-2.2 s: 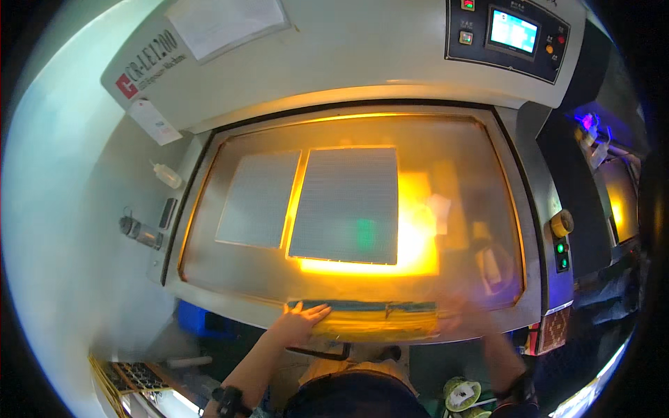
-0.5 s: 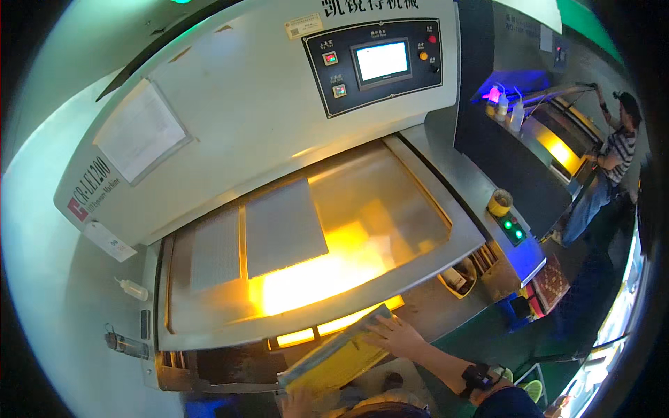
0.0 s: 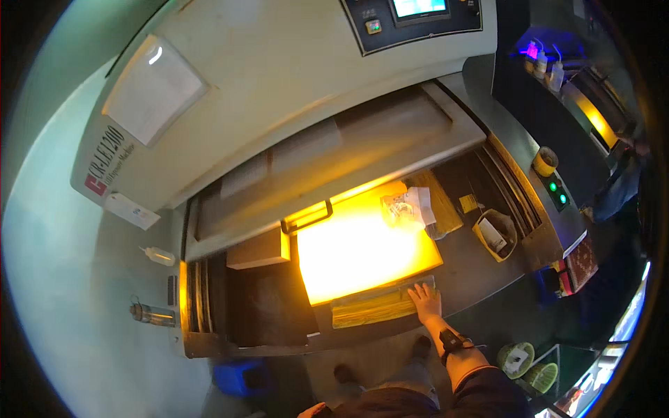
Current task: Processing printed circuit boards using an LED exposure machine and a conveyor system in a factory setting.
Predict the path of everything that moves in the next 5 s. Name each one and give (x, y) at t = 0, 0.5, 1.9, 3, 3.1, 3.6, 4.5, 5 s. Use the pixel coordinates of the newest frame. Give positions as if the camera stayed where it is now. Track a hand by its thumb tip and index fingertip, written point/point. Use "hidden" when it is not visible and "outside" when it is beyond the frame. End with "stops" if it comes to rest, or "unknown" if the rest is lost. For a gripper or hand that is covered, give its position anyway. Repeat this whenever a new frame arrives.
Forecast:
lower exposure frame with clear lid and black handle: (314, 207) (321, 212) (351, 199) stops
gray circuit panel with dense dot grid: hidden hidden hidden hidden hidden hidden outside (363, 386)
dark circuit panel: hidden hidden outside outside outside hidden outside (285, 343)
left hand: (326, 402)/(320, 390) (274, 383)/(275, 374) (343, 308)/(355, 294) unknown
right hand: (417, 306)/(410, 293) (328, 285)/(331, 270) outside outside outside outside outside outside

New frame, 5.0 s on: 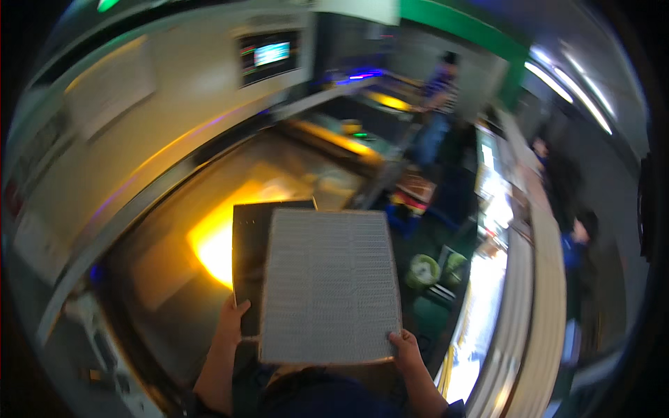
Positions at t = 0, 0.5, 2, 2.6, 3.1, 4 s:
lower exposure frame with clear lid and black handle: (178, 172) (178, 172) (178, 172) (183, 218) (230, 249) (225, 265)
gray circuit panel with dense dot grid: (330, 286) (244, 271) (271, 215) (271, 200) stops
dark circuit panel: (256, 261) (177, 307) (171, 277) stops
left hand: (249, 303)/(249, 294) (177, 331)/(161, 325) (240, 308)/(223, 296) (238, 305)/(218, 295) (265, 344)/(267, 339) (305, 361)/(305, 355)
right hand: (388, 336)/(384, 331) (288, 266)/(287, 266) (305, 214)/(304, 197) (275, 167)/(271, 152) (319, 300)/(321, 294) (377, 300)/(359, 304)

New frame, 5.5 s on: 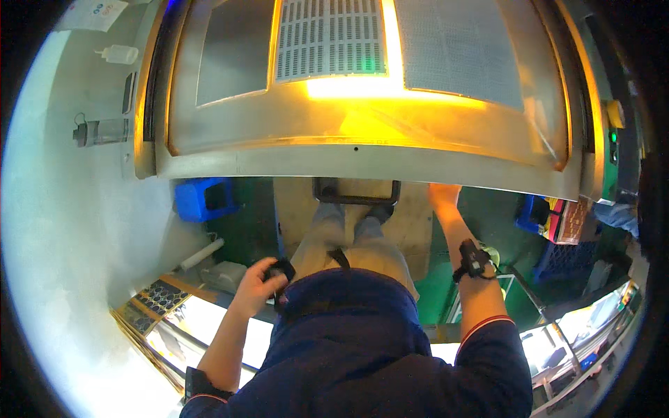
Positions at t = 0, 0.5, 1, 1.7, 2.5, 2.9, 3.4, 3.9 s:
yellow squeegee with blue edge: hidden (376, 241) (257, 145) outside (305, 148) outside (443, 160) outside
left hand: (281, 276)/(284, 265) (283, 244)/(274, 200) (208, 165)/(218, 141) (205, 17)/outside (237, 166)/(255, 134) outside (377, 168)/(387, 143) outside
right hand: (433, 172)/(436, 161) (427, 259)/(418, 240) (310, 145)/(294, 123) outside (367, 148)/(353, 125) outside (505, 176)/(491, 151) (503, 1)/outside

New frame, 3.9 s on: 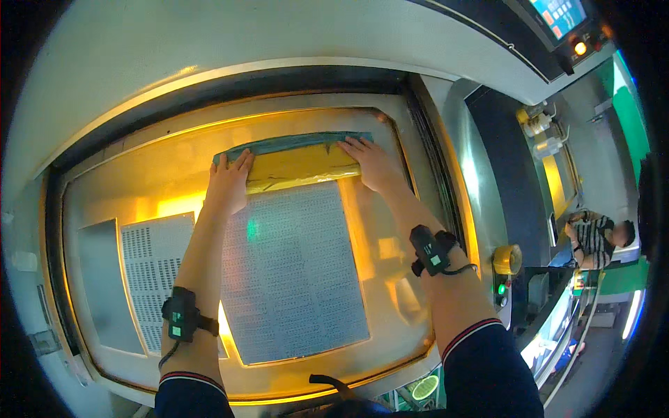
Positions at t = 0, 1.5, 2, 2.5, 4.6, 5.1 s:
yellow squeegee with blue edge: (296, 163) (314, 384) (236, 165) (313, 318) hidden hidden
upper exposure frame with clear lid and black handle: hidden hidden hidden hidden (148, 279) (123, 350)
left hand: (238, 194)/(248, 155) (267, 402)/(272, 379) (182, 192)/(195, 163) (258, 338)/(261, 312) unknown
right hand: (363, 167)/(342, 144) (366, 387)/(354, 371) (299, 168)/(276, 149) (372, 318)/(350, 298) (218, 397)/(229, 386) outside

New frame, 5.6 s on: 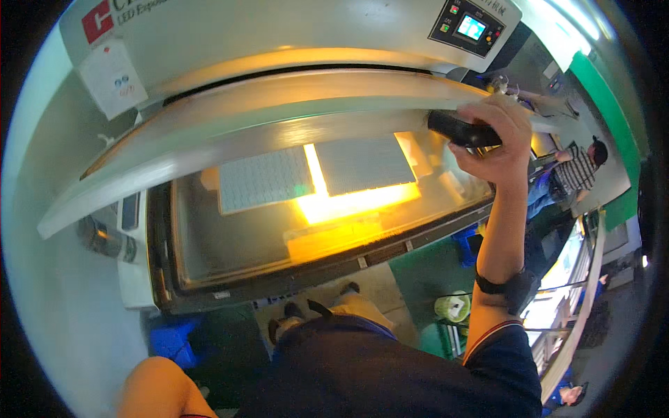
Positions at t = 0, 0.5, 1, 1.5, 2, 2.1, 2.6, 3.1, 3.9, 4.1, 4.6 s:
upper exposure frame with clear lid and black handle: (287, 120) (456, 77) stops
gray circuit panel with dashed pattern: (264, 180) (247, 166) (260, 179) (292, 160) (301, 156) (303, 155) (312, 151) (427, 387) outside hidden hidden
gray circuit panel with fine lines: (363, 163) (353, 152) (398, 170) (490, 318) (514, 384) (511, 390) stops
right hand: (453, 139)/(464, 114) (398, 184)/(406, 167) (407, 202)/(414, 207) (445, 359)/(442, 356) (474, 390)/(470, 385) (464, 386)/(460, 381) (393, 291)/(389, 285) (380, 415)/(379, 408) outside outside outside

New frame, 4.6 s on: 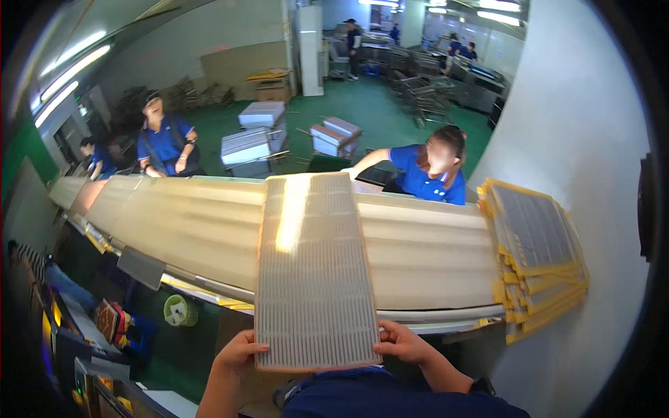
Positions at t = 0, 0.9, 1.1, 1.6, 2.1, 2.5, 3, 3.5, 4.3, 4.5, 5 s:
left hand: (263, 343)/(272, 333) outside unknown
right hand: (372, 345)/(362, 326) outside outside unknown

